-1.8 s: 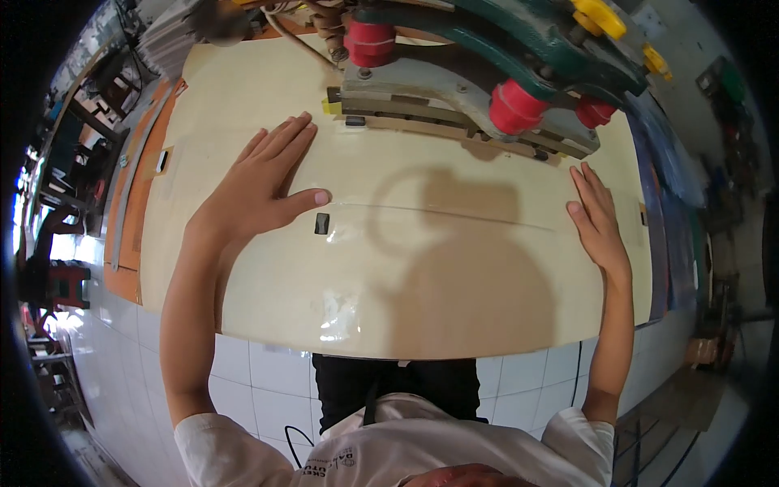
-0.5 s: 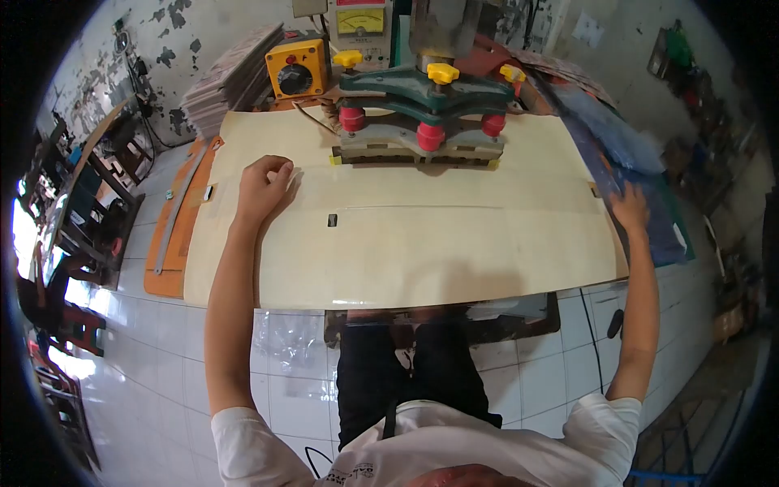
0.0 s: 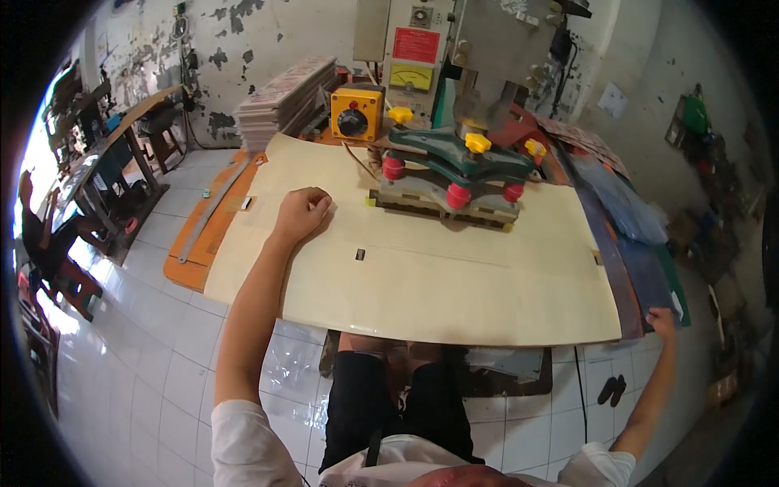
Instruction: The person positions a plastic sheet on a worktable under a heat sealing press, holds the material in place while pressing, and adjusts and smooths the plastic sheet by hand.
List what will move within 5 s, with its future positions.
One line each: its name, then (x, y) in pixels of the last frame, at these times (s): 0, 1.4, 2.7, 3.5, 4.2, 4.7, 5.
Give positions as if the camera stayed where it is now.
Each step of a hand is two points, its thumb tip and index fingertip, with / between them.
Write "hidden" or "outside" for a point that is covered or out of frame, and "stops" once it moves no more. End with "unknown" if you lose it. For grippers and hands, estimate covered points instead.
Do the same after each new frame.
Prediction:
clear plastic sheet strip: (657, 298) (653, 294) (533, 338) (527, 337) (455, 325) (442, 322) (443, 321)
left hand: (326, 200)/(325, 198) (331, 209)/(328, 208) (444, 391)/(456, 339) (477, 365)/(484, 325) (395, 344)/(397, 323) (373, 343)/(377, 321) (372, 347)/(376, 322)
right hand: (649, 316)/(650, 310) (662, 312)/(660, 310) (513, 366)/(513, 358) (608, 350)/(595, 334) (525, 335)/(529, 321) (511, 330)/(514, 316) (513, 330)/(517, 316)

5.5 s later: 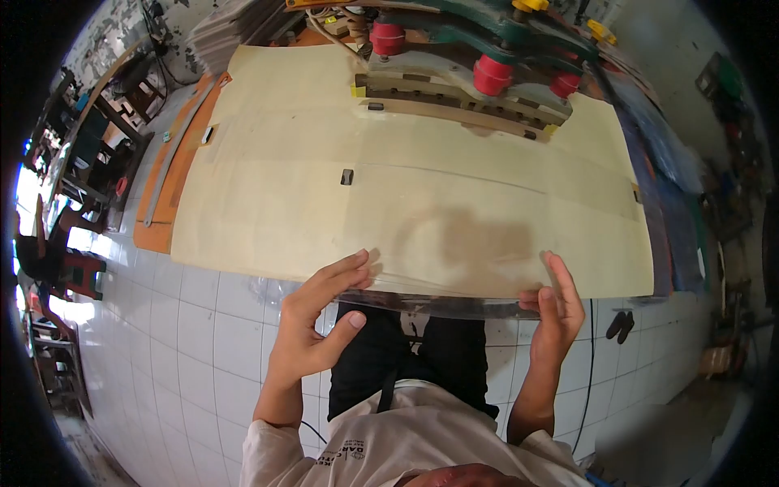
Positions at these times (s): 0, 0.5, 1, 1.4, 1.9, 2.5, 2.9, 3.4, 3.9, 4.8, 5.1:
clear plastic sheet strip: (456, 270) (457, 271) (458, 269) (459, 268) (451, 262) (446, 169) (442, 163) (443, 162) (441, 159) (450, 150) (454, 151)
left hand: (362, 315)/(366, 273) (362, 312)/(364, 265) (368, 322)/(363, 260) (368, 317)/(366, 259) (345, 277)/(334, 219) (349, 130)/(351, 124) (354, 139)/(362, 130) stops
right hand: (549, 286)/(554, 256) (547, 287)/(551, 254) (547, 289)/(554, 251) (548, 285)/(553, 250) (568, 272)/(571, 232) (554, 185)/(543, 182) (548, 194)/(543, 188) (549, 197)/(544, 193) (554, 191)/(545, 185) (544, 169)/(540, 162) (541, 172)/(537, 164)

